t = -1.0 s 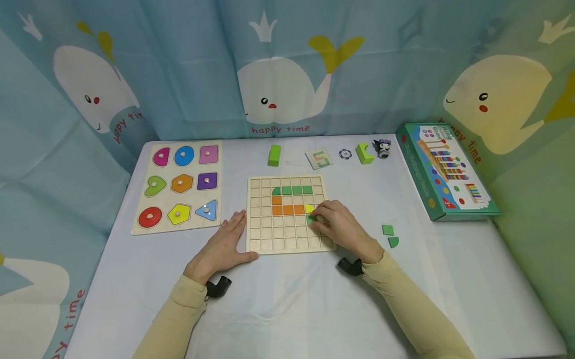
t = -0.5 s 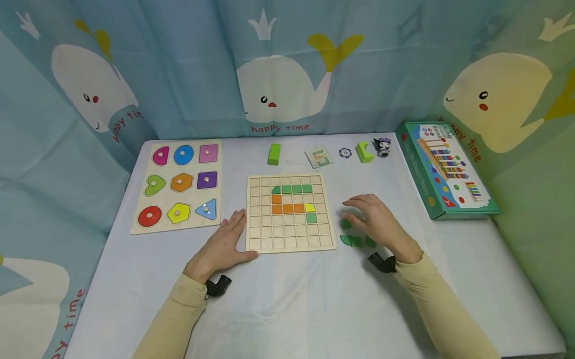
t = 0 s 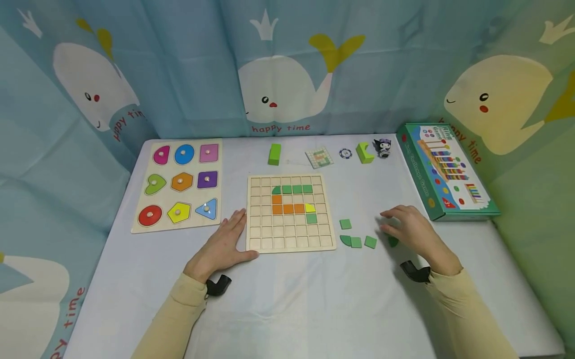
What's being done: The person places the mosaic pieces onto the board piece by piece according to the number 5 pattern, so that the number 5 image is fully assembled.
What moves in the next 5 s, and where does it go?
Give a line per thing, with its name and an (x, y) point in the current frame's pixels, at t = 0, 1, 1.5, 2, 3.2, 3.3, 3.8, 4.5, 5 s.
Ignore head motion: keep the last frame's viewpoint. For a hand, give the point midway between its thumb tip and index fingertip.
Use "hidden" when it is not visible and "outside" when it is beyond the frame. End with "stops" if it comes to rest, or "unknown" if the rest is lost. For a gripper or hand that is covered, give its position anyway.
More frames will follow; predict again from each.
green square mosaic tile: hidden (385, 228) (363, 217) (331, 219) (312, 229) stops
right hand: (393, 223) (395, 229) (374, 219) (342, 222) (322, 232) (322, 232) (323, 234) (355, 221) (394, 230)

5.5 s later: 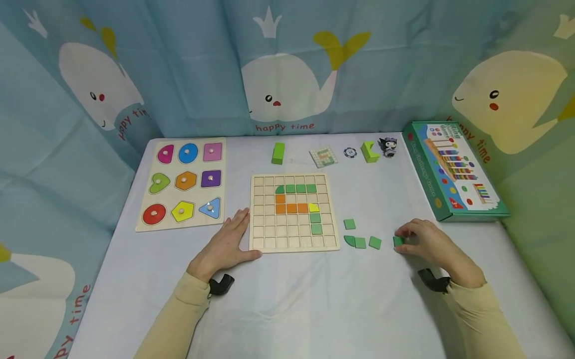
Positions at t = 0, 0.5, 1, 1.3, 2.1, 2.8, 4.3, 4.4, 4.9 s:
green quarter-circle mosaic tile: (398, 241) (393, 237) (377, 227) (349, 226) (318, 239) stops
right hand: (407, 244) (402, 240) (387, 230) (360, 229) (327, 243) (325, 244) (384, 246) (385, 246) (382, 239)

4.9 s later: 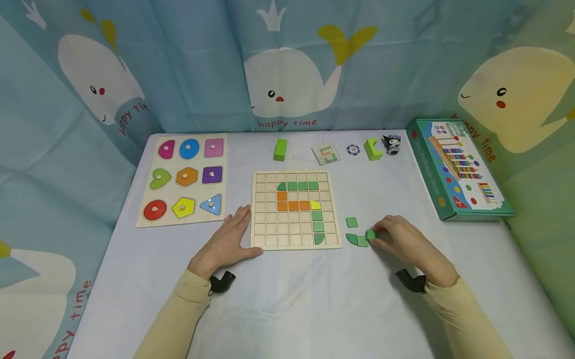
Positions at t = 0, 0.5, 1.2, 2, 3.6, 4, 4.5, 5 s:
green square mosaic tile: (371, 235) (339, 233) (309, 236) stops
green square mosaic tile: (362, 240) (362, 240) (362, 240) (362, 240) (362, 240) (361, 240) (347, 235) (314, 242)
right hand: (384, 238) (350, 235) (321, 239) (318, 242) (374, 240) (373, 243) (359, 238) (326, 244)

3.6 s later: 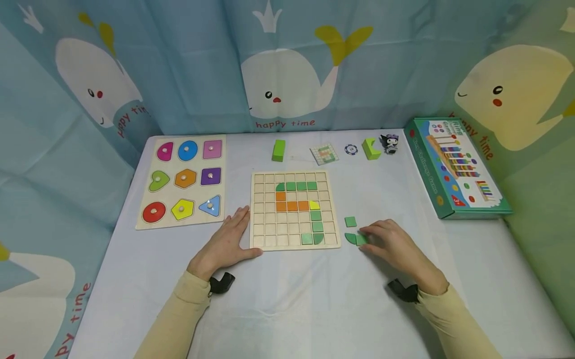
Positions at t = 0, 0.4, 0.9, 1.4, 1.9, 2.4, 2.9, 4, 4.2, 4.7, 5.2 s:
green square mosaic tile: (361, 239) (360, 240) (346, 235) (312, 242) (297, 240) stops
right hand: (372, 240) (371, 242) (357, 237) (324, 244) (309, 243) (305, 242) (305, 242) (351, 236) (356, 238) stops

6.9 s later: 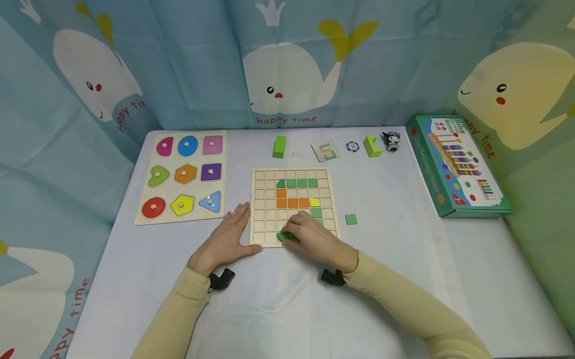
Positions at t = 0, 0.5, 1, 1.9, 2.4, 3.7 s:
green square mosaic tile: (351, 218) (351, 218) (351, 218) (351, 218) (351, 218) (295, 225)
right hand: (294, 240) (294, 241) (301, 237) (359, 217) (362, 218) (309, 227)

